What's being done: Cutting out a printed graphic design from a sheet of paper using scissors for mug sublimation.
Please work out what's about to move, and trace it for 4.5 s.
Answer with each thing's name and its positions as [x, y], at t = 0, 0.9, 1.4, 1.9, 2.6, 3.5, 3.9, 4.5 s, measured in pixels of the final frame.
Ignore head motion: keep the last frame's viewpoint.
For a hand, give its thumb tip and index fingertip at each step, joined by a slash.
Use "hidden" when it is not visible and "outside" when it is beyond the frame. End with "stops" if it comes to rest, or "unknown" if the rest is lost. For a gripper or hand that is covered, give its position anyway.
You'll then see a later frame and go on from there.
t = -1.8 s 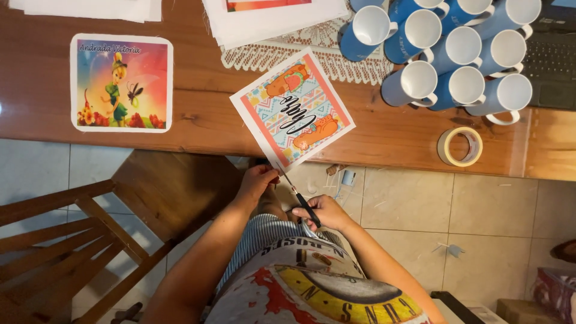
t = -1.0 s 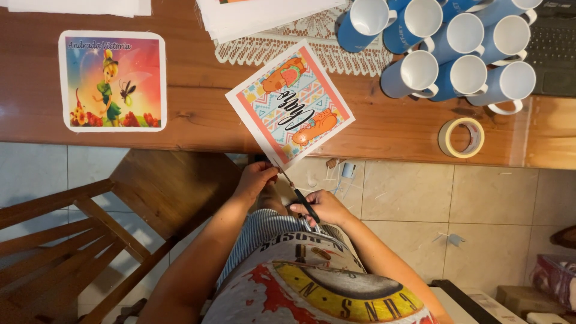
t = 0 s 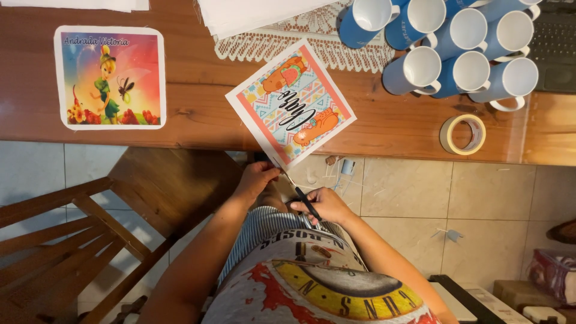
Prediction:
printed Charo capybara sheet: [292, 104] [291, 110] [291, 111] [291, 112] [290, 114] [292, 116] stops
black-handled scissors: [301, 194] [298, 191] [297, 190] [294, 189] stops
left hand: [282, 172]/[281, 174] [287, 178]/[284, 179] [277, 169]/[274, 169] [276, 170]/[274, 171] [277, 173]/[276, 171] [272, 166]/[271, 169] [273, 169]/[272, 172] [265, 165]/[265, 168]

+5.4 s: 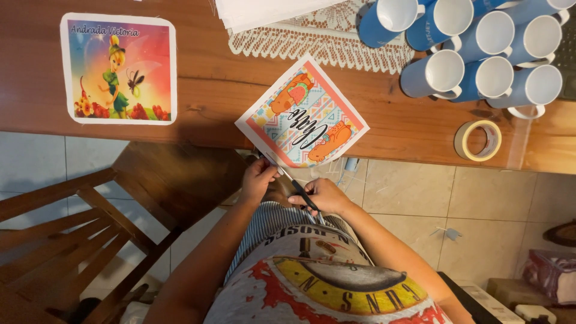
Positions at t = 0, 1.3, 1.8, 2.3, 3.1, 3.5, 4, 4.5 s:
black-handled scissors: [297, 186] [293, 185] [292, 184] [290, 184] [288, 182] [287, 182] stops
left hand: [277, 168]/[276, 169] [271, 165]/[269, 168] [270, 166]/[268, 166] [267, 162]/[265, 164] [267, 165]/[265, 165] [267, 168]/[267, 167] [261, 163]/[262, 163] [263, 164]/[263, 165]
right hand: [290, 203]/[305, 206] [287, 203]/[304, 205] [286, 201]/[302, 204] [283, 200]/[300, 202] [283, 199]/[300, 200] [285, 199]/[299, 201] [282, 199]/[299, 201] [279, 198]/[298, 199]

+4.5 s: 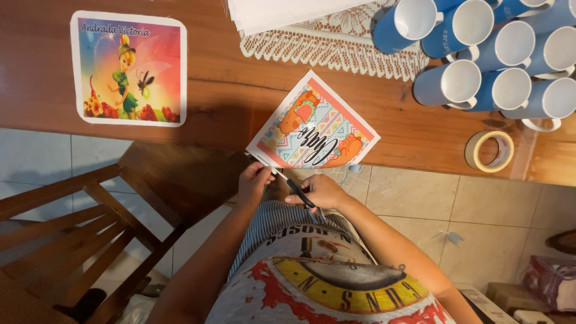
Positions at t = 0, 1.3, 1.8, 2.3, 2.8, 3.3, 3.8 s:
black-handled scissors: [292, 184] [290, 183] [289, 183] [286, 181] [284, 180] [279, 178] [282, 172]
right hand: [287, 204]/[306, 205] [285, 202]/[303, 202] [284, 201]/[303, 202] [281, 200]/[300, 200] [278, 199]/[297, 198] [277, 196]/[293, 194] [277, 188]/[292, 188]

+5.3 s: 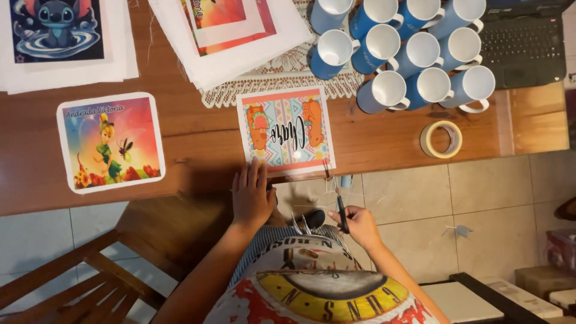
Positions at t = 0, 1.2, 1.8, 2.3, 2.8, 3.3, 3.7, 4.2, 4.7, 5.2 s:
black-handled scissors: [340, 205] [347, 214] [379, 232] [382, 246] [367, 233] [320, 225] [310, 219] stops
left hand: [274, 190]/[265, 165] [287, 175]/[282, 155] [301, 168]/[299, 142] [288, 180]/[275, 160] [275, 182]/[277, 187] [279, 183]/[276, 182] [285, 190]/[285, 191] [287, 196]/[288, 198] stops
right hand: [331, 214]/[342, 224] [336, 223]/[348, 234] [365, 235]/[374, 248] [370, 249]/[378, 260] [357, 243]/[371, 251] [316, 238]/[325, 242] [306, 233]/[314, 238] [304, 235]/[314, 238] [304, 234]/[316, 238] [305, 235]/[319, 239]

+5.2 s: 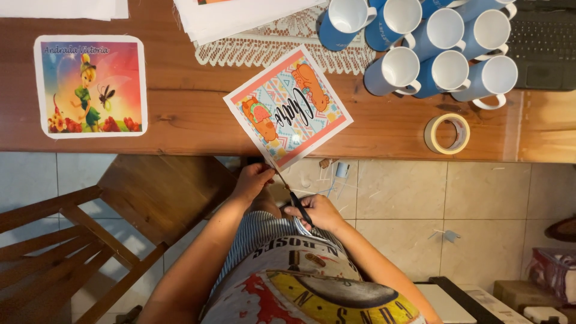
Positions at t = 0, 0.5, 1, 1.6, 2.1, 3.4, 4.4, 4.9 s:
printed Charo capybara sheet: [288, 108] [288, 110] [287, 113] [287, 116] [287, 117] [285, 121] stops
black-handled scissors: [293, 196] [291, 197] [289, 197] [287, 198] [285, 196] stops
left hand: [275, 172]/[275, 174] [275, 174]/[274, 176] [274, 175]/[272, 176] [270, 173]/[270, 176] [270, 176]/[270, 177] [267, 175]/[265, 179] stops
right hand: [286, 213]/[300, 220] [281, 212]/[296, 219] [278, 213]/[294, 220] [276, 213]/[291, 219] [276, 212]/[292, 217] [272, 211]/[290, 216] [273, 213]/[288, 217] [280, 211]/[289, 214]

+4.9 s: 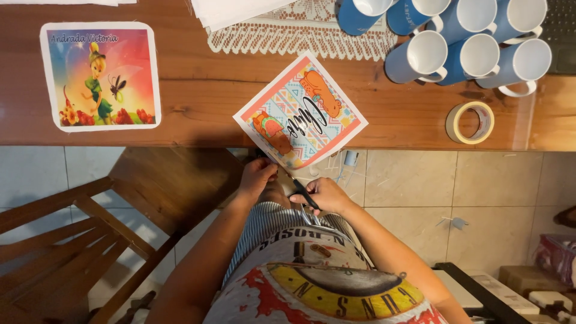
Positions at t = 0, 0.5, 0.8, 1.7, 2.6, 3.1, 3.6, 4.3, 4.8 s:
black-handled scissors: [299, 185] [297, 184] [297, 185] [296, 183] [295, 182] [293, 180] [291, 180] stops
left hand: [279, 167]/[276, 168] [279, 168]/[277, 170] [273, 162]/[271, 163] [273, 166]/[271, 168] [267, 162]/[265, 164] [268, 164]/[267, 169] [269, 166]/[268, 170] [264, 163]/[262, 167] [265, 164]/[262, 169]
right hand: [297, 204]/[307, 206] [293, 201]/[306, 204] [295, 203]/[306, 205] [292, 200]/[306, 202] [291, 200]/[306, 201] [291, 198]/[306, 200] [287, 199]/[304, 200] stops

